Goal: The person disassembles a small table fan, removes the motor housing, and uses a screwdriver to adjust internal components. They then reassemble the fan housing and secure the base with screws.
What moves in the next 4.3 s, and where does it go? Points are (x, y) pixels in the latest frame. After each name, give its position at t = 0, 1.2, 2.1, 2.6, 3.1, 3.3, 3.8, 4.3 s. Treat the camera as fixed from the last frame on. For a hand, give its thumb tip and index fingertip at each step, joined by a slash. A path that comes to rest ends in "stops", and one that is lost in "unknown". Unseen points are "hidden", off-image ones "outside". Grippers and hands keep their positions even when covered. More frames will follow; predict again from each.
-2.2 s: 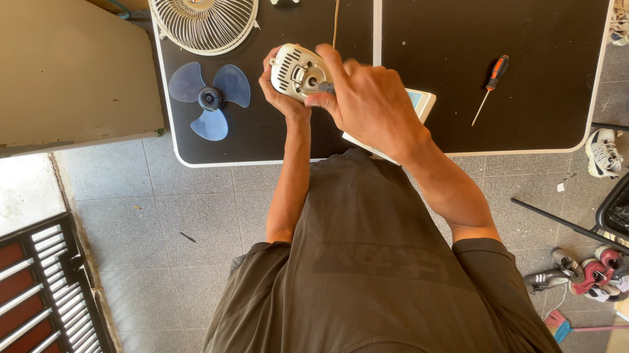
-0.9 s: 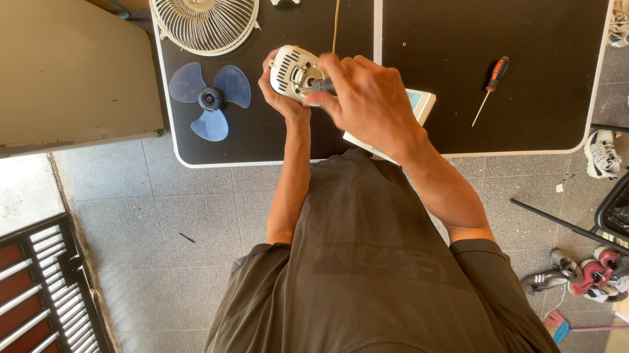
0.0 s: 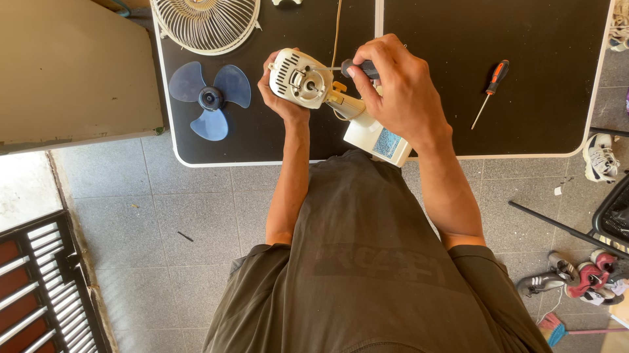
cream table fan body with motor and base: (344, 105) (343, 107) (344, 108) (347, 110) (349, 111) (352, 110) (359, 114) (359, 117)
black and orange screwdriver: (349, 68) (342, 72) (327, 64) (346, 72) (345, 75) (361, 70) (375, 89) (374, 92)
left hand: (265, 74)/(280, 53) (266, 73)/(280, 53) (266, 75)/(281, 55) (266, 70)/(282, 49) (270, 73)/(285, 52) (277, 74)/(292, 54) (295, 79)/(311, 59) (296, 78)/(315, 58)
right hand: (350, 68)/(362, 61) (339, 78)/(339, 70) (341, 76)/(330, 61) (336, 57)/(370, 74) (342, 79)/(358, 71) (357, 58)/(366, 53) (378, 93)/(376, 96) (392, 104)/(394, 92)

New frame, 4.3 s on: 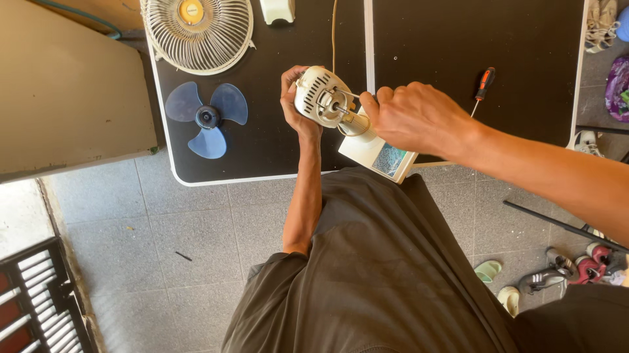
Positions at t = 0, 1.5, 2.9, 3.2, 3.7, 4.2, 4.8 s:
cream table fan body with motor and base: (352, 124) (349, 124) (330, 117) (329, 118) (330, 116) (335, 116) (335, 115)
black and orange screwdriver: (367, 98) (360, 109) (354, 97) (348, 94) (344, 91) (340, 116) (336, 115)
left hand: (289, 90)/(305, 70) (288, 86)/(309, 69) (262, 92)/(277, 75) (262, 92)/(278, 73) (266, 90)/(281, 72) (261, 86)/(280, 66) (262, 84)/(283, 65)
right hand: (385, 109)/(386, 98) (377, 119)/(388, 119) (353, 104)/(371, 98) (348, 102)/(365, 96) (343, 98)/(359, 90) (338, 127)/(356, 119) (333, 124)/(350, 116)

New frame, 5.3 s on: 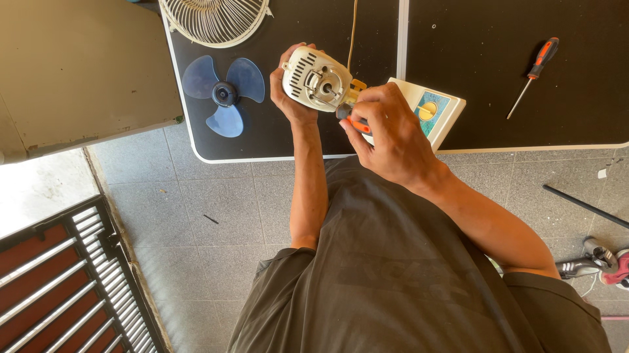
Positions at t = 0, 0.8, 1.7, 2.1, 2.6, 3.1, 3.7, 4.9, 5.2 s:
cream table fan body with motor and base: (358, 100) (359, 95) (368, 104) (370, 105) (370, 108) (367, 108) (372, 108) (397, 119) (396, 119)
black and orange screwdriver: (345, 113) (346, 118) (394, 109) (396, 112) (394, 106) (395, 85) (385, 91) (437, 116) (439, 119)
left hand: (277, 65)/(300, 39) (280, 64)/(303, 41) (283, 63)/(301, 55) (295, 65)/(312, 58) (285, 68)/(304, 64) (281, 64)/(302, 65) (279, 64)/(317, 64) (353, 94)/(370, 80) (354, 94)/(371, 80)
right hand: (344, 125)/(358, 116) (345, 135)/(344, 111) (320, 127)/(341, 59) (326, 113)/(345, 69) (332, 127)/(341, 70) (381, 85)/(385, 61) (389, 99)/(423, 94) (435, 120)/(427, 123) (439, 130)/(431, 115)

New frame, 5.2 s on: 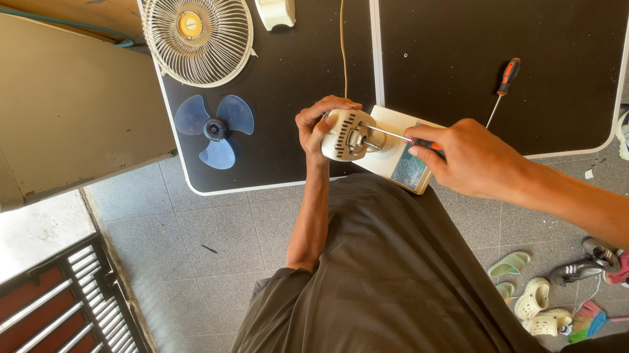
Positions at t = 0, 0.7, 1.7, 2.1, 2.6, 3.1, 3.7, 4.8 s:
cream table fan body with motor and base: (374, 142) (379, 145) (386, 151) (389, 152) (387, 153) (383, 151) (386, 157) (390, 147)
black and orange screwdriver: (414, 141) (419, 142) (429, 162) (429, 162) (426, 158) (421, 162) (426, 183) (428, 175)
left hand: (333, 121)/(348, 107) (336, 121)/(354, 107) (364, 127)/(376, 135) (363, 128)/(374, 135) (363, 129)/(372, 137) (354, 124)/(368, 132) (382, 159)/(375, 162) (385, 160)/(378, 160)
right hand: (414, 152)/(406, 137) (440, 144)/(413, 130) (428, 170)/(410, 154) (423, 169)/(405, 151) (452, 167)/(409, 152) (436, 176)/(417, 145) (426, 189)/(405, 172) (428, 189)/(406, 167)

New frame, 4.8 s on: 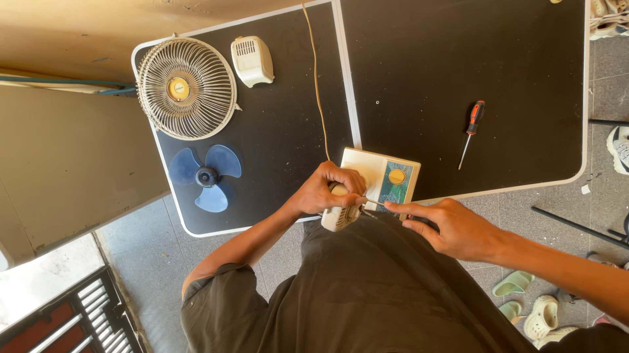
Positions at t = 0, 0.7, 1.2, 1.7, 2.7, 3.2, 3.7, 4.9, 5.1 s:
cream table fan body with motor and base: (365, 189) (360, 199) (331, 192) (323, 177) (330, 172) (333, 170) (332, 170) (328, 167) (326, 166)
black and orange screwdriver: (404, 213) (394, 221) (357, 224) (334, 230) (356, 185) (322, 201) (314, 202) (417, 126) (415, 130)
black and orange screwdriver: (471, 132) (471, 132) (471, 132) (471, 132) (471, 132) (471, 132) (471, 132) (471, 132) (473, 114)
left hand: (361, 202)/(354, 202) (344, 194)/(340, 194) (265, 152)/(278, 162) (236, 148)/(254, 157) (243, 147)/(263, 156) (245, 146)/(263, 157) (245, 147)/(264, 158) (233, 145)/(250, 159) (228, 145)/(247, 159)
right hand: (406, 226)/(384, 205) (397, 228)/(375, 207) (361, 219)/(357, 202) (343, 229)/(341, 211) (366, 188)/(376, 177) (336, 201)/(352, 194) (327, 205)/(342, 201) (409, 120)/(428, 117) (464, 86)/(483, 84)

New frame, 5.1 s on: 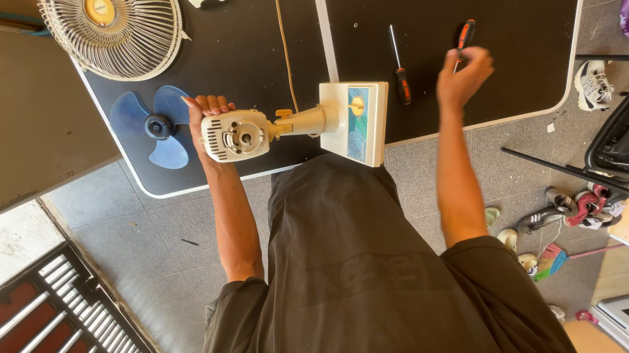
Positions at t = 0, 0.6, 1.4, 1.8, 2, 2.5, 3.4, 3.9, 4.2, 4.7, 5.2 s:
cream table fan body with motor and base: (300, 123) (300, 127) (305, 128) (306, 128) (307, 127) (308, 127) stops
black and orange screwdriver: (459, 57) (418, 38) (287, 128) (285, 128) (285, 133) (288, 131) (289, 124) (292, 124) (377, 83) (441, 61) (428, 58)
left hand: (182, 100)/(207, 117) (193, 103)/(214, 119) (203, 98)/(223, 115) (205, 99)/(225, 115) (206, 97)/(226, 115) (212, 89)/(231, 110) (218, 92)/(233, 114) (217, 94)/(232, 115) (215, 96)/(232, 116) (208, 92)/(226, 112) (215, 97)/(245, 128)
right hand: (452, 21)/(474, 17) (431, 14)/outside (294, 140)/(309, 125) (291, 141)/(305, 129) (285, 146)/(300, 137) (282, 138)/(310, 132) (319, 140)/(298, 132) (323, 134)/(310, 135) (395, 95)/(400, 80) (431, 65)/(433, 54) (386, 76)/(395, 73)

